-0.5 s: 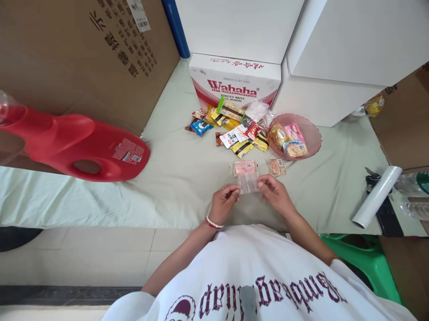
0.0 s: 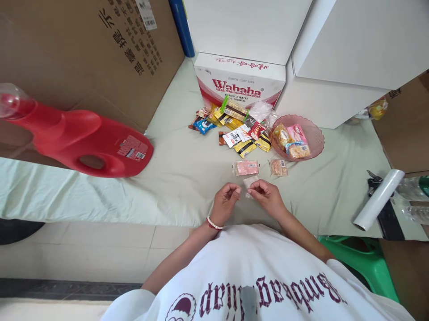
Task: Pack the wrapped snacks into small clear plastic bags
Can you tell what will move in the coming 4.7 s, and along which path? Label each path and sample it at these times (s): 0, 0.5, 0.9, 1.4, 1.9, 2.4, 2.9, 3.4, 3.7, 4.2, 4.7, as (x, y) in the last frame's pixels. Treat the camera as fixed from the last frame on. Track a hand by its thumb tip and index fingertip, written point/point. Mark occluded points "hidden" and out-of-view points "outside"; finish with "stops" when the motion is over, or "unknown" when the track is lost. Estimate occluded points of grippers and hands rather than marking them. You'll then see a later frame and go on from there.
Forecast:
clear plastic bag: (250, 185) (251, 186) (245, 187) (242, 191) (240, 196) (242, 193) (242, 199) (226, 193) (229, 189) (220, 186) (222, 198)
left hand: (241, 188)/(241, 191) (247, 195)/(247, 198) (231, 187)/(228, 191) (236, 181)/(233, 179) (229, 187)/(225, 189) (231, 191)/(232, 193) (239, 193)/(237, 197) (204, 183)/(208, 188) (208, 185)/(211, 189) (200, 187)/(204, 191) (193, 196)/(188, 193)
right hand: (248, 190)/(250, 192) (248, 194)/(249, 194) (259, 186)/(260, 189) (252, 204)/(247, 205) (258, 201)/(257, 191) (258, 178)/(259, 176) (248, 191)/(249, 190) (258, 190)/(256, 191) (239, 195)/(242, 194) (226, 199)/(233, 203) (261, 208)/(265, 213)

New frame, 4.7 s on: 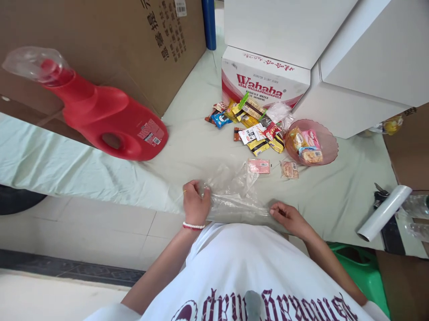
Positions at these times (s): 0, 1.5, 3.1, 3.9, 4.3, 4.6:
clear plastic bag: (236, 192) (241, 184) (235, 196) stops
white snack packet: (252, 134) (252, 134) hidden (258, 125) (234, 177) (231, 179)
left hand: (204, 187)/(200, 184) (218, 178)/(217, 163) (212, 178)/(210, 164) (214, 184)/(213, 170) stops
right hand: (272, 206)/(274, 212) (276, 167)/(270, 164) unknown

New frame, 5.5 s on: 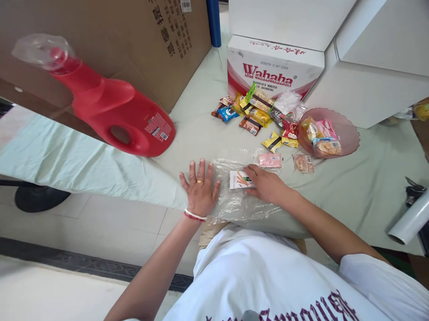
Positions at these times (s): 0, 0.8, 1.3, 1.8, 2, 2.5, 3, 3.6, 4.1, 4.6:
clear plastic bag: (245, 191) (243, 179) (244, 166) (245, 167) (239, 172) (234, 181) (245, 178) (254, 176) (243, 176) (249, 183)
left hand: (217, 181)/(214, 166) (216, 181)/(220, 182) (219, 171)/(215, 172) (221, 168)/(215, 165) (220, 168)/(217, 169) (214, 174)/(209, 182) (227, 181)/(227, 182) (239, 178)/(239, 170) (243, 182)/(240, 182) (253, 201)/(250, 194)
right hand: (248, 191)/(245, 172) (269, 175)/(269, 179) (272, 160)/(271, 162) (247, 155)/(244, 156) (248, 171)/(243, 174) (249, 196)/(240, 196) (249, 192)/(237, 184) (270, 172)/(268, 172) (249, 181)/(246, 179) (251, 189)/(250, 178)

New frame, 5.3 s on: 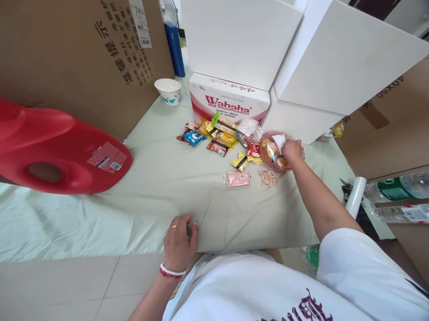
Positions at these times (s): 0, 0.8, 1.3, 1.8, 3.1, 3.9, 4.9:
clear plastic bag: hidden (248, 124) (230, 194) (231, 201) (219, 206) (224, 202) (227, 219)
left hand: (194, 222)/(194, 218) (192, 224)/(197, 223) (225, 199)/(224, 193) (225, 207)/(226, 209) (217, 197)/(210, 198) (209, 218)/(206, 222) (226, 197)/(224, 199)
right hand: (283, 143)/(284, 144) (256, 123)/(255, 123) (229, 195)/(230, 197) (233, 201)/(232, 201) (224, 215)/(225, 212) (249, 190)/(248, 192) (237, 193)/(239, 195)

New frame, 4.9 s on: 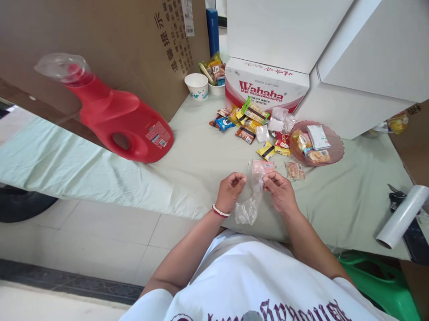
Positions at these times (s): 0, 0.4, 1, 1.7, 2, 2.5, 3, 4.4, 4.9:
clear plastic bag: (250, 201) (248, 200) (252, 197) (246, 202) (249, 201) (258, 199) (265, 187) (255, 197) (252, 206)
left hand: (251, 180)/(248, 182) (252, 182)/(247, 184) (250, 185)/(250, 184) (250, 186)/(252, 188) (250, 190)/(253, 192) (252, 197)/(258, 201) (260, 195)/(254, 200) (258, 180)/(253, 187) (247, 171)/(248, 182)
right hand: (262, 178)/(263, 181) (264, 174)/(262, 178) (265, 177)/(263, 175) (275, 180)/(268, 175) (267, 190)/(269, 191) (272, 194)/(269, 189) (274, 178)/(273, 179) (265, 180)/(263, 183) (263, 187)/(265, 194)

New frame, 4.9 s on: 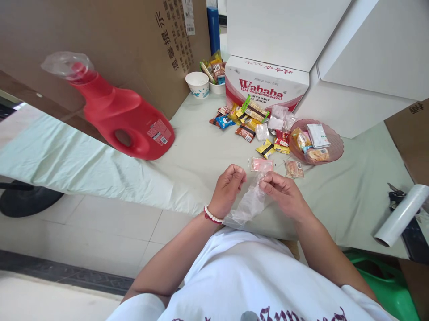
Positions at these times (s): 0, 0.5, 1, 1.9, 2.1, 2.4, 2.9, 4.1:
clear plastic bag: (249, 202) (250, 199) (248, 175) (238, 172) (243, 173) (240, 173) (239, 180) (258, 194)
left hand: (245, 168)/(246, 178) (259, 177)/(256, 182) (228, 151)/(224, 159) (238, 182)/(227, 170) (237, 176)/(238, 179) (225, 168)/(227, 173) (224, 168)/(214, 158) (251, 185)/(242, 169)
right hand: (261, 183)/(263, 190) (262, 180)/(258, 188) (274, 157)/(276, 162) (259, 188)/(258, 190) (265, 183)/(264, 172) (254, 167)/(252, 171) (264, 176)/(264, 185) (268, 164)/(267, 169)

